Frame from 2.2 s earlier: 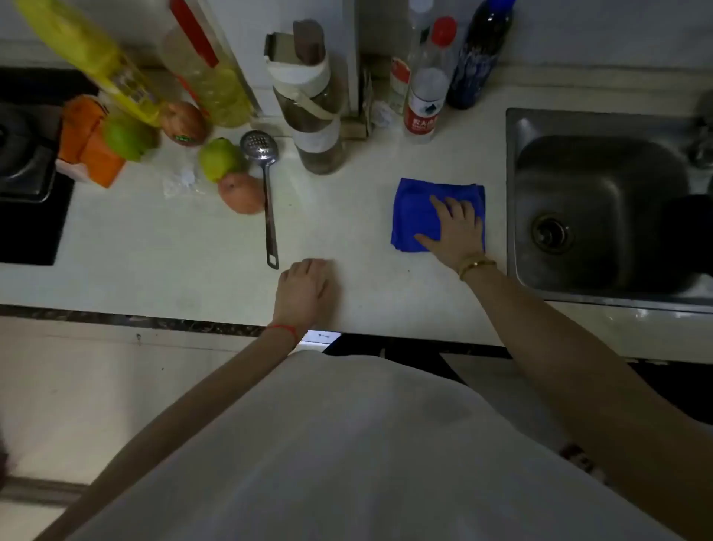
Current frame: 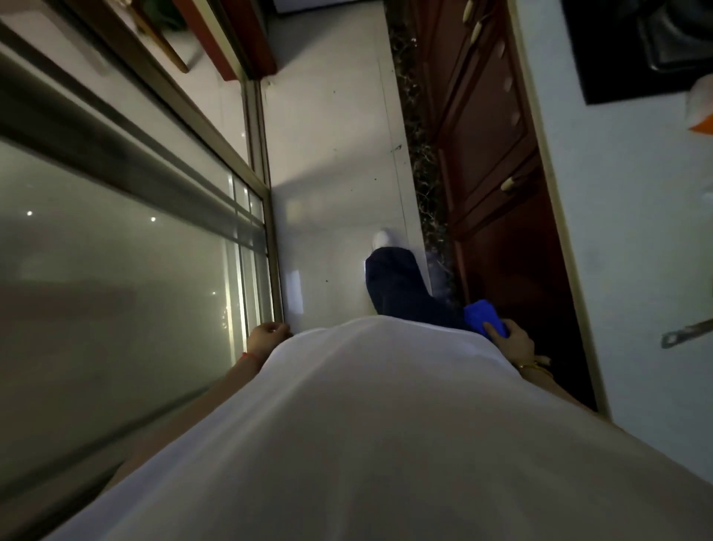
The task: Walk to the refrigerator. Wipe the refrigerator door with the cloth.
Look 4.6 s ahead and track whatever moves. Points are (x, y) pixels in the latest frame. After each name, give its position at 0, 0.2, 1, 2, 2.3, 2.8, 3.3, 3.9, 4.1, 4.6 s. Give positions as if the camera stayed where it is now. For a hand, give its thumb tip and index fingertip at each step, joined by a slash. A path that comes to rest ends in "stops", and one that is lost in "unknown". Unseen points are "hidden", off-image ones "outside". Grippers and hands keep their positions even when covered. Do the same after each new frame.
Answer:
blue cloth: (483, 318) (472, 249) (430, 7) outside outside outside hidden hidden hidden hidden

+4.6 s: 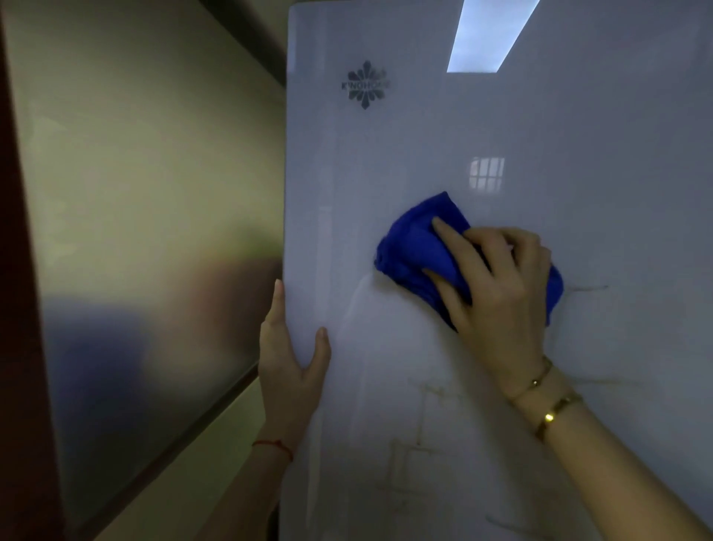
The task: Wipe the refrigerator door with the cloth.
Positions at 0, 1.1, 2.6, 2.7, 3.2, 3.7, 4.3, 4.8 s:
blue cloth: (455, 260) (408, 493) (465, 323) (436, 315) (412, 300) (460, 347) (555, 303) (522, 238)
left hand: (324, 328)/(274, 284) (316, 355)/(276, 313) (315, 355)/(273, 313) (317, 355)/(273, 312) (328, 318)/(282, 273) stops
right hand: (441, 260)/(452, 221) (401, 482)/(375, 469) (454, 308)/(468, 276) (415, 309)/(430, 275) (401, 299)/(397, 265) (457, 348)/(448, 314) (548, 295)/(556, 257) (517, 227)/(527, 185)

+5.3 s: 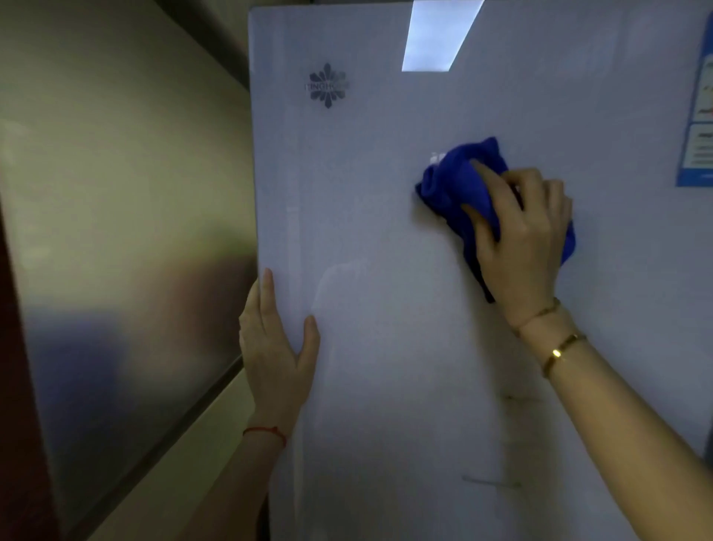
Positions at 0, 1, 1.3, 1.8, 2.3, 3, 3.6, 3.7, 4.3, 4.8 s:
blue cloth: (488, 210) (574, 270) (544, 354) (542, 257) (519, 324) (495, 432) (533, 369) (599, 322) (511, 250) (424, 221)
left hand: (306, 313)/(262, 272) (351, 337)/(315, 301) (350, 339)/(313, 304) (349, 339)/(312, 303) (348, 339)/(312, 304) (349, 365)/(315, 328) (348, 366)/(316, 329) (350, 366)/(316, 328) (329, 323)/(297, 286) (328, 320)/(295, 281)
right hand: (479, 202)/(485, 166) (569, 263)/(584, 227) (538, 348)/(532, 316) (535, 249)/(538, 214) (516, 322)/(508, 290) (490, 433)/(482, 405) (534, 371)/(534, 336) (596, 315)/(611, 285) (504, 251)/(516, 214) (416, 224)/(419, 187)

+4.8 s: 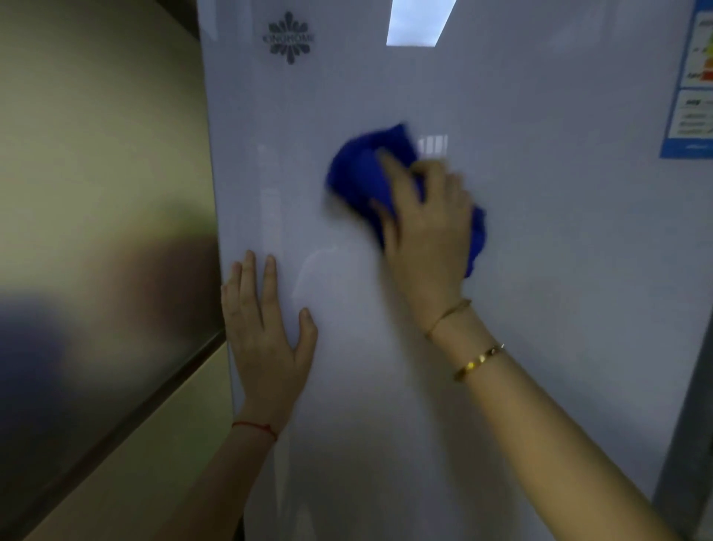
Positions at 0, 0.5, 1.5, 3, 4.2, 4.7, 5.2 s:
blue cloth: (399, 194) (361, 237) (379, 416) (411, 314) outside outside outside
left hand: (298, 303)/(261, 261) (298, 303)/(263, 261) (296, 345)/(270, 302) (290, 379)/(259, 339) outside outside outside
right hand: (391, 198)/(393, 156) (359, 240)/(347, 201) (382, 412)/(362, 393) (390, 317)/(403, 287) outside outside outside

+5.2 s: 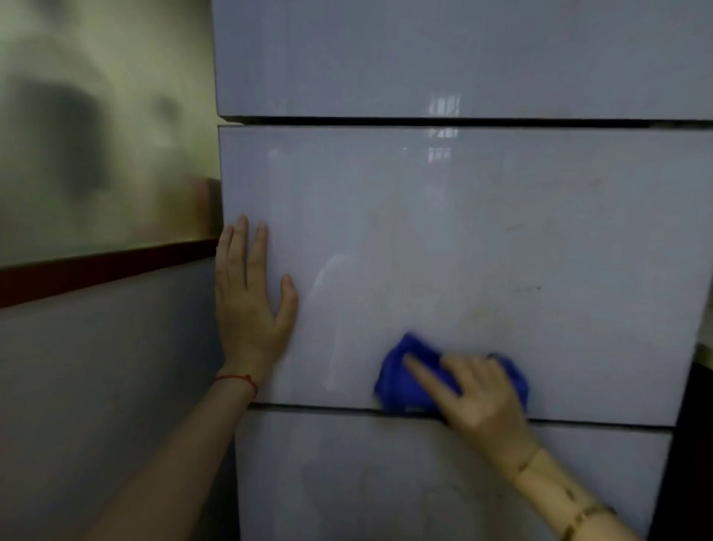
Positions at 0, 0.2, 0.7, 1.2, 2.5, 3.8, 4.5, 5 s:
blue cloth: (443, 380) (460, 297) (457, 242) (460, 209) (407, 322) (474, 271) (403, 319) (398, 289)
right hand: (446, 370)/(416, 350) (456, 292)/(451, 261) (443, 238)/(453, 201) (444, 204)/(457, 167) (404, 320)/(388, 292) (465, 273)/(469, 238) (392, 314)/(378, 289) (388, 286)/(377, 258)

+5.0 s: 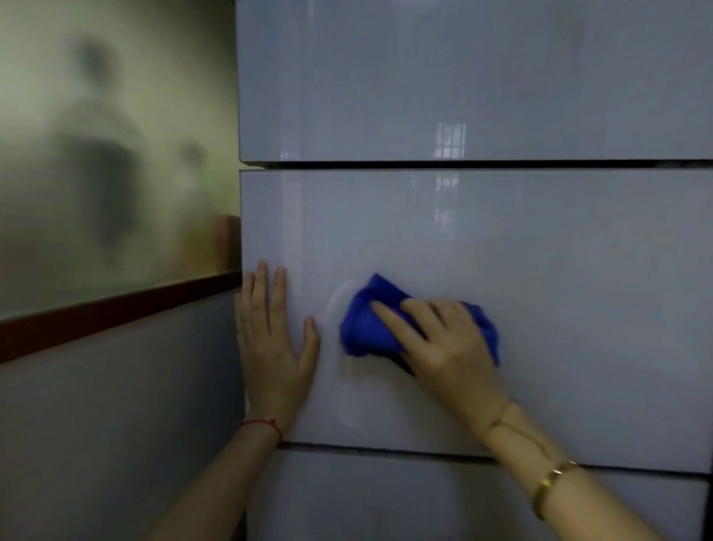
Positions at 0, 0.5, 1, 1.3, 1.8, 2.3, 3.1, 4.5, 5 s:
blue cloth: (411, 326) (433, 353) (462, 390) (567, 275) (505, 287) (429, 411) (392, 539) outside outside
left hand: (305, 315)/(274, 270) (305, 315)/(273, 271) (305, 314)/(273, 272) (304, 314)/(273, 272) (303, 315)/(274, 274) (303, 352)/(278, 311) (287, 528)/(268, 491) stops
right hand: (401, 322)/(389, 296) (426, 349)/(409, 324) (461, 388)/(445, 358) (563, 264)/(582, 234) (499, 279)/(506, 245) (432, 407)/(417, 375) (390, 530)/(368, 516) outside outside

